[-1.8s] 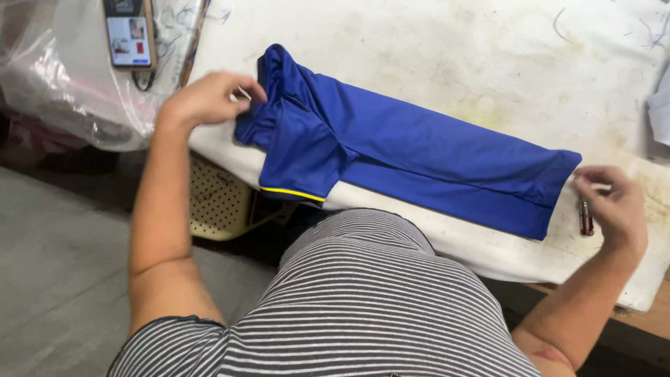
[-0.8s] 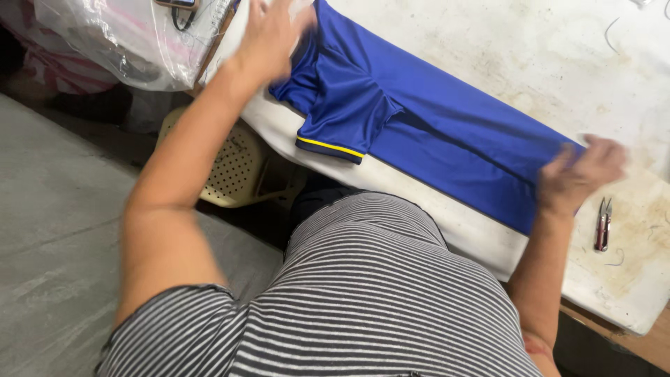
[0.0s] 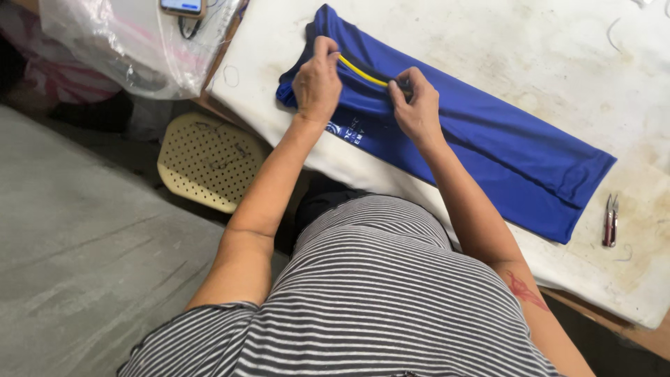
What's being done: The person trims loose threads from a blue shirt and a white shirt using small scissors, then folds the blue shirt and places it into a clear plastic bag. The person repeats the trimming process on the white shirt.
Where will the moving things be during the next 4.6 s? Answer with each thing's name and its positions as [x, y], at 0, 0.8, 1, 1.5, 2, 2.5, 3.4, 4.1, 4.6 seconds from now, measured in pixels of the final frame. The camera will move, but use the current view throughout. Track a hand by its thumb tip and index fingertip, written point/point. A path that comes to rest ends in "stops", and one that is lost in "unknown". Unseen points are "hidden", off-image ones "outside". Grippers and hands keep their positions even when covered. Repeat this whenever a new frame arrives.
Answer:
blue shirt with yellow sleeve trim: [445, 128] [427, 129] [426, 128] [404, 110] [389, 107] [392, 102] [385, 100] [348, 69] [428, 22]
left hand: [336, 51]/[331, 51] [405, 111]/[410, 109] [414, 130]/[434, 120] [403, 117]/[411, 113] [426, 134]/[441, 112] [497, 211]/[513, 187] [484, 193]/[495, 182] [296, 82]/[276, 57] [353, 45]/[356, 37]
right hand: [391, 81]/[400, 81] [577, 202]/[575, 198] [577, 191]/[591, 203] [473, 133]/[491, 132] [486, 92]/[498, 95] [535, 79]/[537, 84] [528, 121]/[506, 109] outside [477, 11]/outside

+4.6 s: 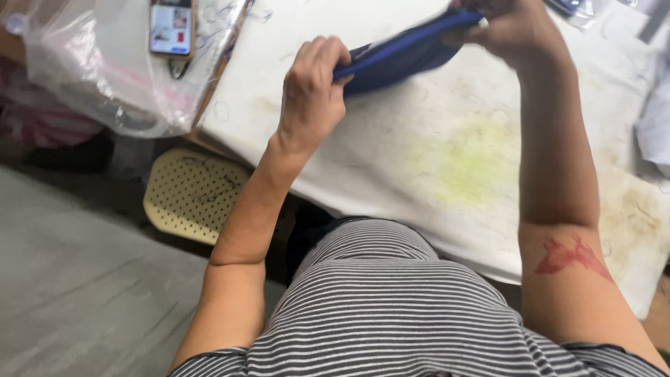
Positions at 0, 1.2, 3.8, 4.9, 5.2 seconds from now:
blue shirt with yellow sleeve trim: [403, 54] [391, 83] [456, 156] [459, 190] [454, 192]
left hand: [336, 77]/[339, 70] [420, 160]/[433, 125] [432, 48]/[433, 45] [350, 111]/[362, 92] [351, 103]/[358, 101]
right hand: [444, 42]/[452, 20] [411, 65]/[414, 41] [469, 185]/[481, 193] [416, 168]/[420, 154] [416, 146]/[418, 138]

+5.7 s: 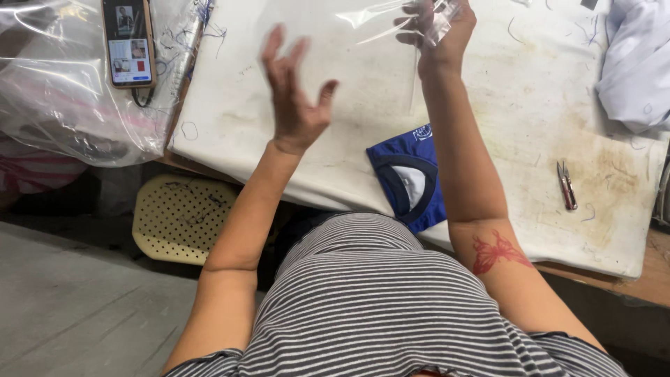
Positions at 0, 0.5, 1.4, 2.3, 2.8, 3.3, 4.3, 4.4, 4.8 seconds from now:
blue shirt with yellow sleeve trim: [421, 176] [421, 176] [431, 172] [396, 131] [394, 129] [393, 104] [344, 48] [342, 50] [379, 100]
clear plastic bag: [382, 21] [364, 43] [338, 73] [288, 74] [371, 36] [352, 30] [315, 14] [317, 21] [368, 67]
left hand: [341, 75]/[308, 35] [366, 44]/outside [311, 126]/[325, 115] [329, 130]/[328, 85] [335, 93]/[358, 49] [326, 102]/[342, 73] [318, 92]/[275, 68] [321, 88]/[271, 67] [337, 126]/[311, 86]

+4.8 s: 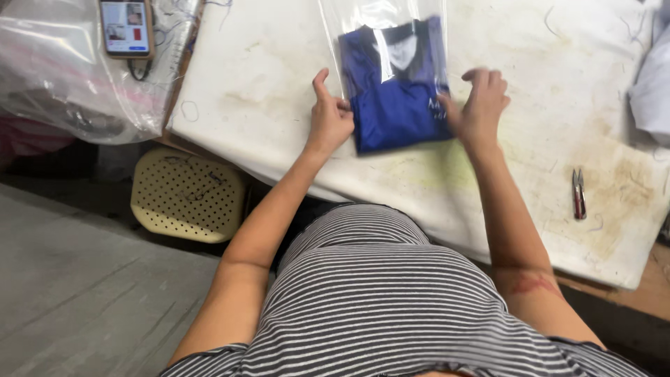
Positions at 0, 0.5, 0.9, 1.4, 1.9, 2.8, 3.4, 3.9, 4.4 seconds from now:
blue shirt with yellow sleeve trim: [396, 86] [379, 42] outside outside outside [366, 25] [373, 53] stops
clear plastic bag: [387, 47] [378, 36] [357, 2] outside outside [364, 35] [368, 62] [369, 67] [372, 76]
left hand: [348, 110]/[324, 64] [342, 115]/[310, 63] [344, 104]/[312, 45] [336, 117]/[315, 61] outside [360, 63]/[357, 20] [353, 101]/[361, 67] [353, 101]/[362, 66] [285, 122]/[309, 117]
right hand: [432, 97]/[453, 83] [385, 100]/[371, 71] [348, 69]/[336, 39] [337, 55]/[324, 23] outside [392, 58]/[395, 19] [351, 148]/[348, 143] [423, 223]/[421, 208] [512, 229]/[521, 210]

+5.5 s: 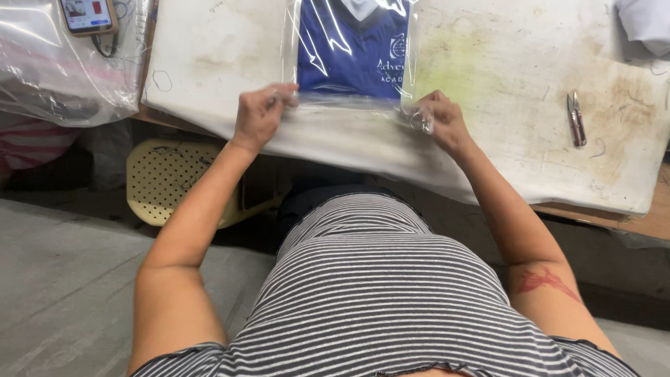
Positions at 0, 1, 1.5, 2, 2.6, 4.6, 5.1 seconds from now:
blue shirt with yellow sleeve trim: [353, 44] [368, 50] [372, 51] [362, 67] outside stops
clear plastic bag: [353, 47] [366, 50] [372, 51] [359, 66] outside stops
left hand: [290, 96]/[298, 95] [309, 69]/[292, 69] [341, 69]/[334, 29] [308, 98]/[287, 67] [291, 96]/[268, 73] [353, 22]/outside outside
right hand: [414, 113]/[405, 109] [426, 80]/[434, 91] [407, 72]/[423, 43] [402, 63]/[418, 61] outside outside [566, 7]/outside

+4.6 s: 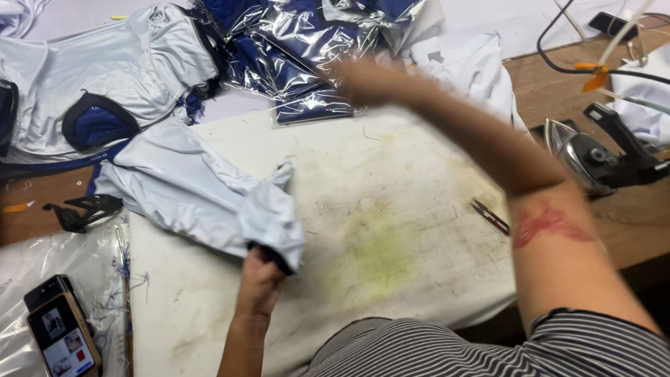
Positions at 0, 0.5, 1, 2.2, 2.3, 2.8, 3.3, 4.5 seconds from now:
white shirt with navy collar: [204, 194] [312, 230] [341, 219] [339, 247] [340, 243] [341, 240] [337, 239] [342, 245]
small red thread scissors: [490, 217] [490, 217] [490, 217] [389, 233] [347, 279] [321, 282] [328, 252] [312, 292]
left hand: [281, 249]/[277, 219] [219, 135]/[241, 102] [242, 238]/[241, 226] [297, 303]/[286, 288] [294, 296]/[287, 279] [297, 280]/[290, 270] [316, 281]/[311, 275] [300, 279]/[297, 283]
right hand: [341, 91]/[331, 71] [414, 165]/[396, 156] [458, 212]/[445, 181] [387, 239]/[385, 225] [334, 282]/[336, 275] [313, 285]/[310, 281] [319, 256]/[322, 250] [313, 290]/[325, 283]

